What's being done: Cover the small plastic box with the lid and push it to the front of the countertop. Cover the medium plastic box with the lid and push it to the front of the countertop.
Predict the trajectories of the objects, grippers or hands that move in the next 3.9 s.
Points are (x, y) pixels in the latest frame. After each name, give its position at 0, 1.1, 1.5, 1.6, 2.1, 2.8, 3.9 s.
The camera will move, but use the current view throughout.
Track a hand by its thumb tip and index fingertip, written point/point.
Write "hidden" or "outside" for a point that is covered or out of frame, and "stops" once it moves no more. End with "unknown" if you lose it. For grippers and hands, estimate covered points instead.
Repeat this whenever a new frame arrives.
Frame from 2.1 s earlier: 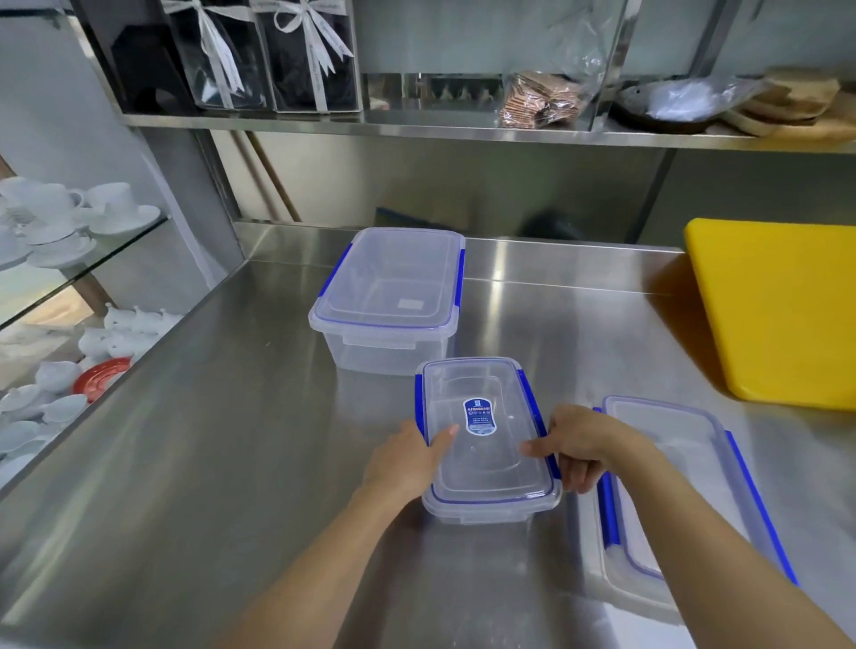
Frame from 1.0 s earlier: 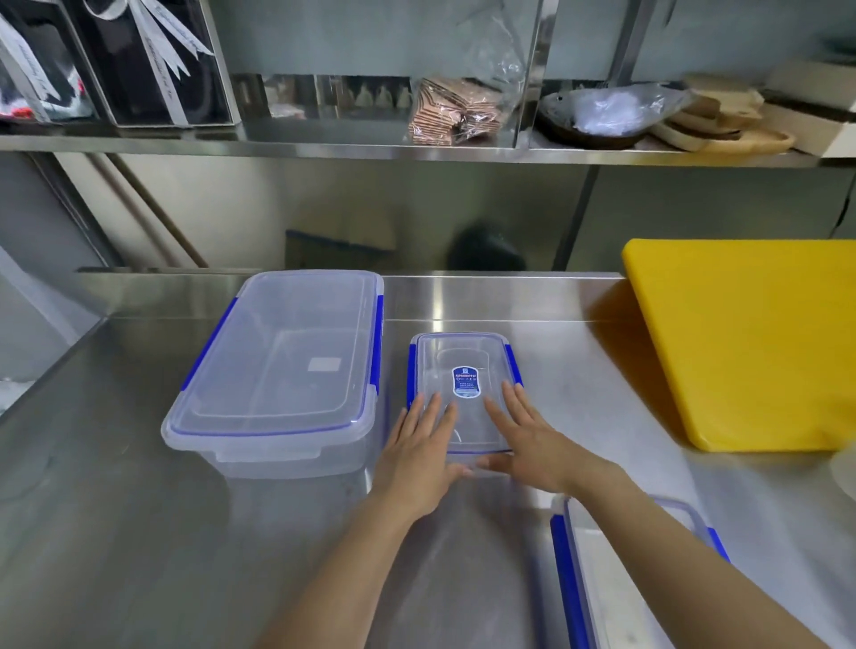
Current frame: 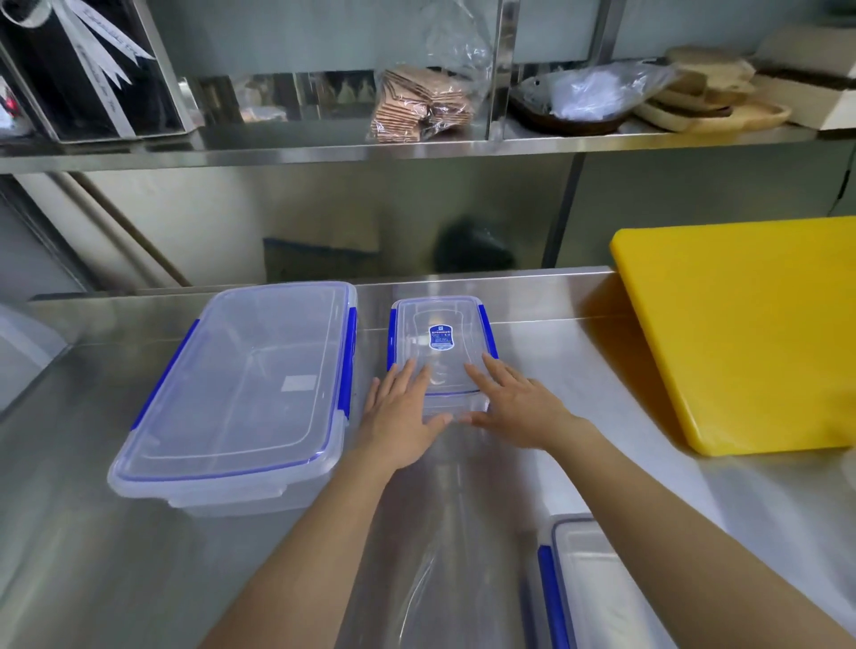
medium clear plastic box with blue-clip lid: (602, 593) (625, 595) (618, 586) (622, 583) (589, 441) (561, 358) (605, 348)
left hand: (451, 408)/(425, 357) outside/(551, 618) outside/(630, 582) outside/(648, 595) (635, 549)/(590, 440) (571, 403)/(548, 353) (436, 358)/(391, 336)
right hand: (458, 411)/(466, 358) (685, 565)/(699, 530) outside/(688, 564) outside/(691, 558) (681, 536)/(656, 444) (592, 403)/(610, 349) (483, 396)/(491, 339)

